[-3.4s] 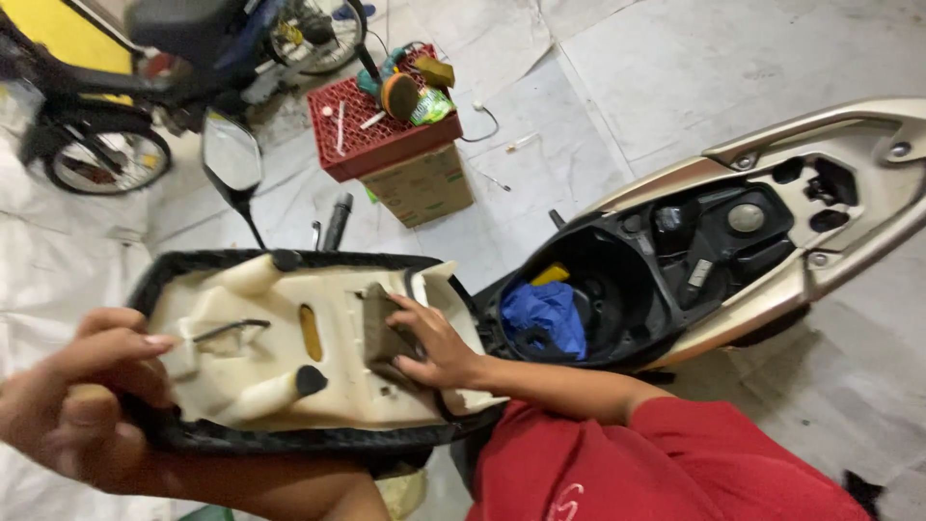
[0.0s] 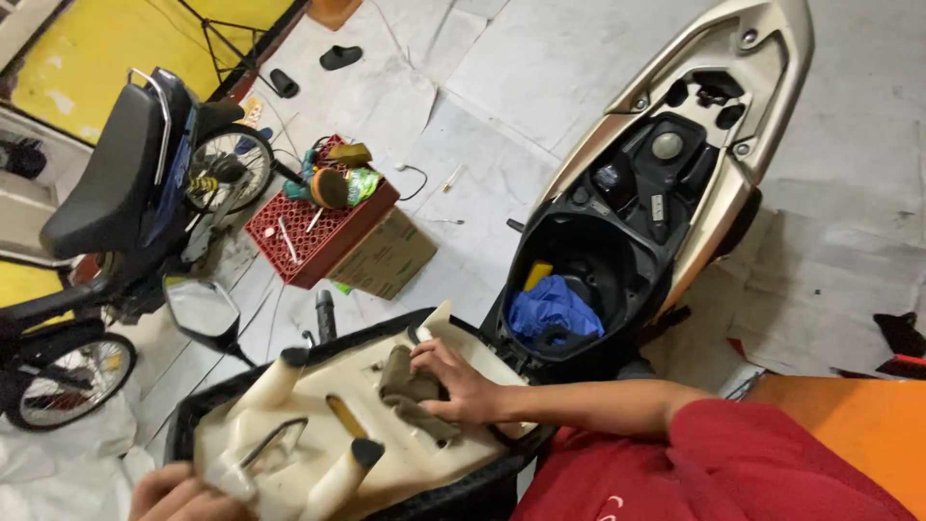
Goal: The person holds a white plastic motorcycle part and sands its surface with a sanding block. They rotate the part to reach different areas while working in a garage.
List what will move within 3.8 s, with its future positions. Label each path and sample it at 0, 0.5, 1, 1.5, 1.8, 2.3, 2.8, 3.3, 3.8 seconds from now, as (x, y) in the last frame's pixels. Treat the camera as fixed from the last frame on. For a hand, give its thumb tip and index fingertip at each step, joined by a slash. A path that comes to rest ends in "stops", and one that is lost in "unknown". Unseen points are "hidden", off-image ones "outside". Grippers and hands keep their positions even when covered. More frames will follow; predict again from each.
motorcycle seat with white plastic base: hidden (345, 430) (375, 420) (362, 409) (361, 426) (350, 432) (346, 442) stops
folded gray-brown sanding pad: (411, 391) (410, 381) (432, 390) (427, 388) (417, 396) (400, 387) (402, 390) (411, 411) (418, 402)
right hand: (427, 411)/(416, 372) (425, 398)/(414, 360) (454, 409)/(423, 370) (459, 405)/(429, 379) (447, 409)/(416, 382) (431, 402)/(402, 372) (432, 410)/(403, 373) (440, 421)/(414, 390) (448, 419)/(426, 395)

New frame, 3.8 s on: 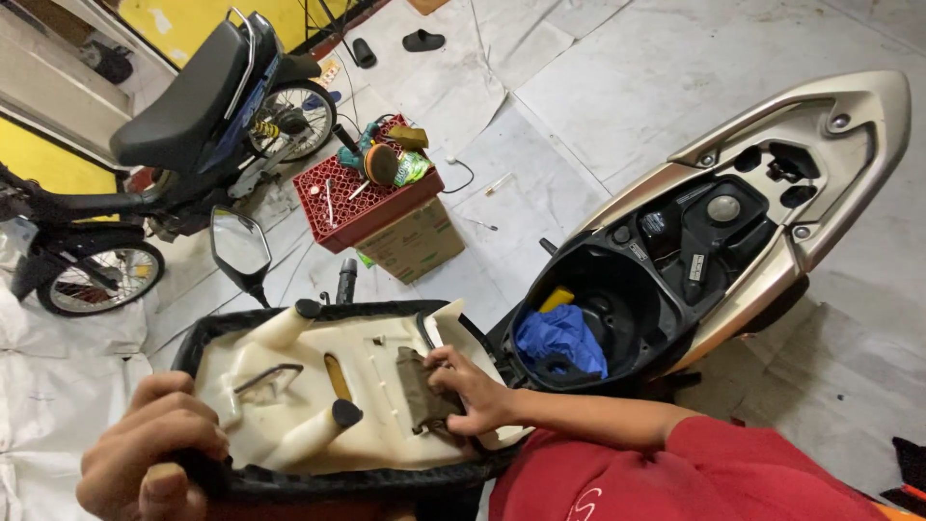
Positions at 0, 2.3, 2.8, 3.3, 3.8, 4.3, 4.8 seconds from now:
folded gray-brown sanding pad: (425, 391) (433, 393) (420, 395) (416, 374) (417, 380) (419, 383) (428, 392)
right hand: (448, 416)/(434, 386) (444, 433)/(432, 382) (433, 427)/(420, 384) (423, 411)/(415, 365) (426, 414)/(416, 366) (432, 410)/(426, 366) (438, 416)/(431, 374)

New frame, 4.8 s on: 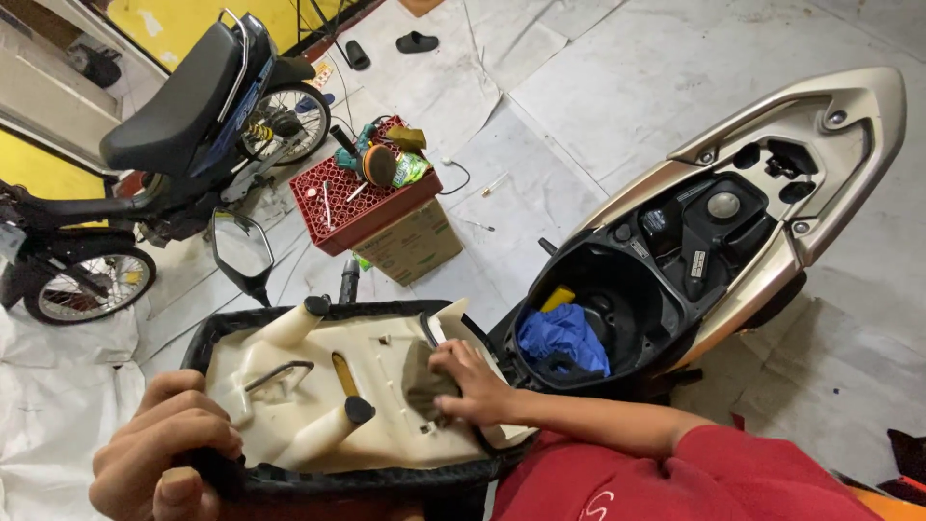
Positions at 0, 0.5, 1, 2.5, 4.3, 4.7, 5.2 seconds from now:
motorcycle seat with white plastic base: (352, 394) (352, 384) (352, 376) (365, 379) (372, 384) (430, 348) (400, 360)
folded gray-brown sanding pad: (428, 382) (428, 356) (427, 377) (433, 376) (438, 357) (454, 363) (456, 354)
left hand: (176, 465)/(226, 428) (193, 458)/(236, 417) (202, 453)/(244, 415) (204, 458)/(235, 417) (156, 483)/(158, 491) (267, 453)/(276, 437) (198, 496)/(216, 456)
right hand: (439, 406)/(431, 364) (441, 388)/(433, 345) (450, 400)/(437, 361) (463, 403)/(438, 367) (479, 383)/(457, 358) (501, 391)/(462, 355) (514, 388)/(463, 352)

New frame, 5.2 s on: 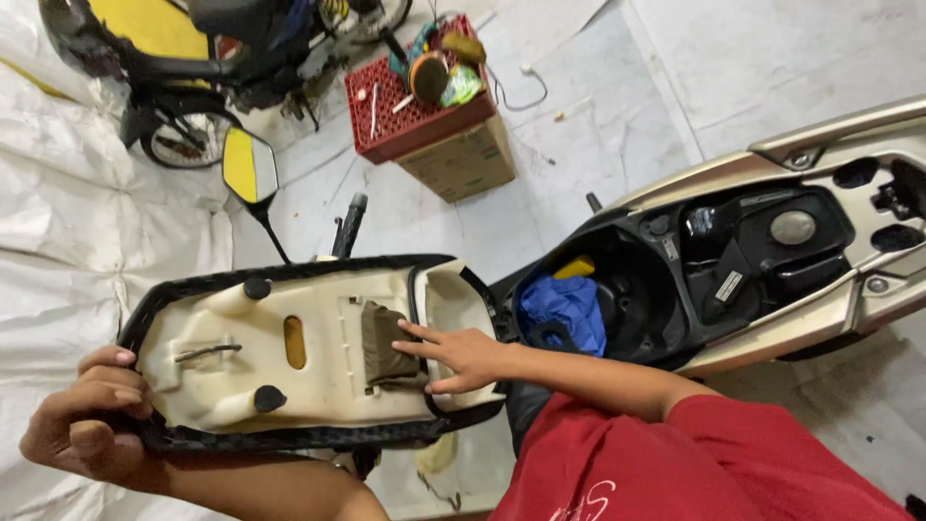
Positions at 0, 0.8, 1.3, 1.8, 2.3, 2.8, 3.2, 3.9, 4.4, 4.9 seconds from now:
motorcycle seat with white plastic base: (311, 352) (303, 368) (298, 367) (283, 386) (274, 403) (249, 394) (227, 385) (210, 385) (177, 394) (169, 400)
folded gray-brown sanding pad: (388, 347) (375, 351) (377, 360) (377, 374) (371, 362) (361, 340) (347, 345) (359, 339) (352, 350) (353, 356)
left hand: (73, 445)/(122, 404) (61, 451)/(128, 424) (79, 440)/(137, 416) (61, 458)/(130, 428) (46, 463)/(114, 434) (30, 451)/(105, 416) (21, 448)/(99, 398) (52, 449)/(116, 391) (34, 455)/(101, 401) (3, 466)/(94, 402)
right hand: (433, 392)/(396, 346) (420, 398)/(387, 348) (427, 407)/(385, 357) (429, 409)/(385, 364) (421, 399)/(383, 350) (398, 385)/(373, 336) (385, 381)/(360, 342) (392, 387)/(372, 340) (377, 391)/(365, 354) (362, 370)/(371, 351)

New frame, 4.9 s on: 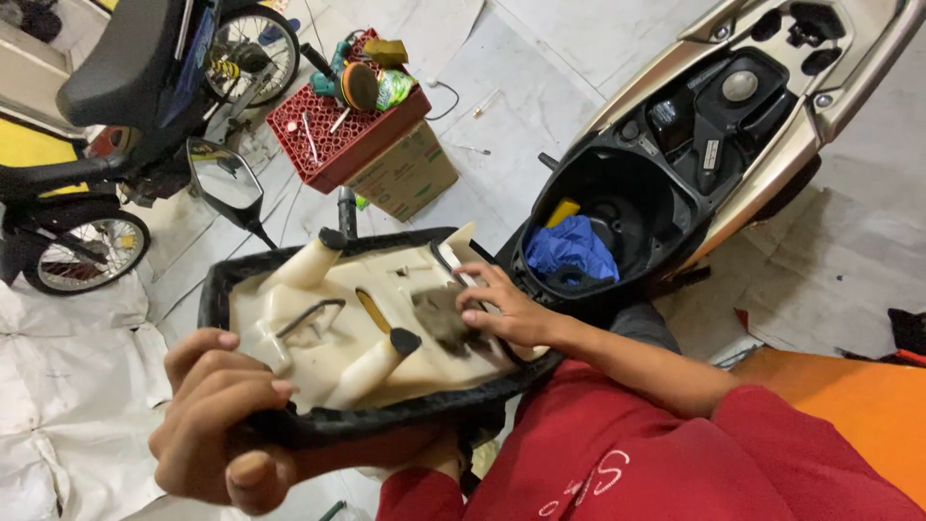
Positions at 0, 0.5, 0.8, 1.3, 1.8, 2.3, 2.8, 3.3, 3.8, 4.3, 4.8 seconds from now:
motorcycle seat with white plastic base: (379, 327) (383, 326) (384, 327) (379, 316) (411, 283) (439, 246) (459, 208) (436, 232) (430, 224) (428, 227) (424, 228)
folded gray-brown sanding pad: (446, 317) (447, 310) (453, 321) (438, 288) (460, 293) (472, 262) (482, 266) (481, 269) (476, 253) (475, 252) (465, 242)
left hand: (226, 457)/(268, 377) (227, 451)/(271, 373) (221, 471)/(267, 382) (221, 460)/(264, 368) (267, 447)/(294, 377) (313, 373)/(311, 347) (471, 250)/(406, 258) (427, 259)/(418, 271) (423, 264)/(417, 273) (423, 269)/(412, 275) (418, 275)/(407, 279)
right hand: (467, 323)/(458, 307) (475, 325)/(463, 311) (479, 337)/(468, 317) (476, 313)/(464, 298) (494, 301)/(475, 287) (507, 277)/(486, 257) (513, 272)/(488, 253) (518, 274)/(492, 259) (523, 263)/(484, 249) (525, 266)/(479, 242) (528, 266)/(476, 242)

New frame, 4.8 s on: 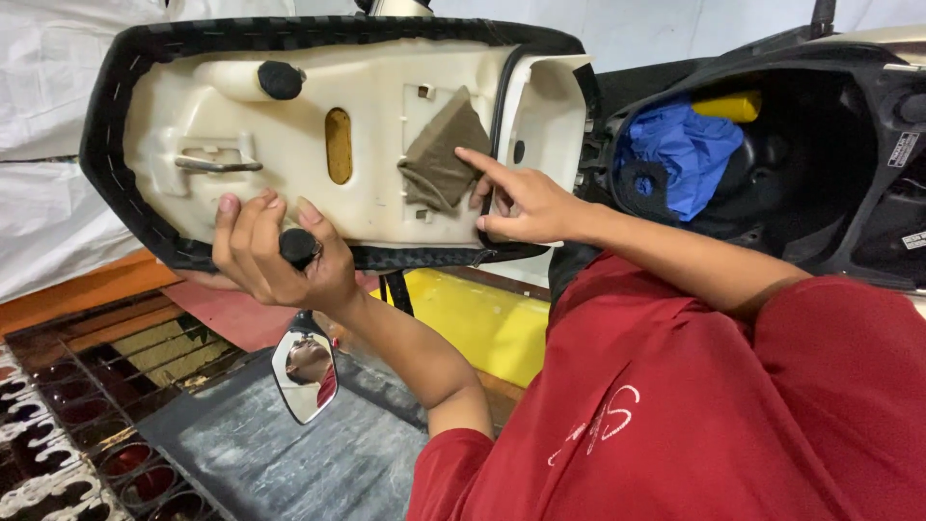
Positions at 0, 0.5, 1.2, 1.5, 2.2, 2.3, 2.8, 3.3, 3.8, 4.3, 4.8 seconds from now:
motorcycle seat with white plastic base: (347, 148) (330, 161) (275, 193) (266, 195) (274, 214) (273, 209) (285, 203) (313, 203) (352, 177) (356, 156) (348, 162)
folded gray-brown sanding pad: (444, 152) (435, 163) (428, 179) (426, 181) (409, 191) (405, 205) (419, 195) (428, 187) (450, 191) (452, 174) (451, 164)
left hand: (296, 208)/(281, 205) (293, 199)/(277, 205) (276, 218)/(266, 222) (283, 222)/(267, 222) (281, 229)/(270, 228) (282, 232)/(273, 231) (282, 226)/(273, 228) (290, 241)/(286, 227) (281, 244)/(294, 220) (296, 247)/(291, 207) (290, 247)/(291, 212)
right hand: (486, 225)/(458, 159) (479, 220)/(450, 161) (473, 220)/(444, 181) (470, 223)/(440, 183) (423, 248)/(420, 175) (417, 255)/(415, 191) (421, 236)/(436, 188) (443, 234)/(448, 191) (470, 230)/(467, 189) (473, 216)/(471, 176) (470, 203)/(472, 162)

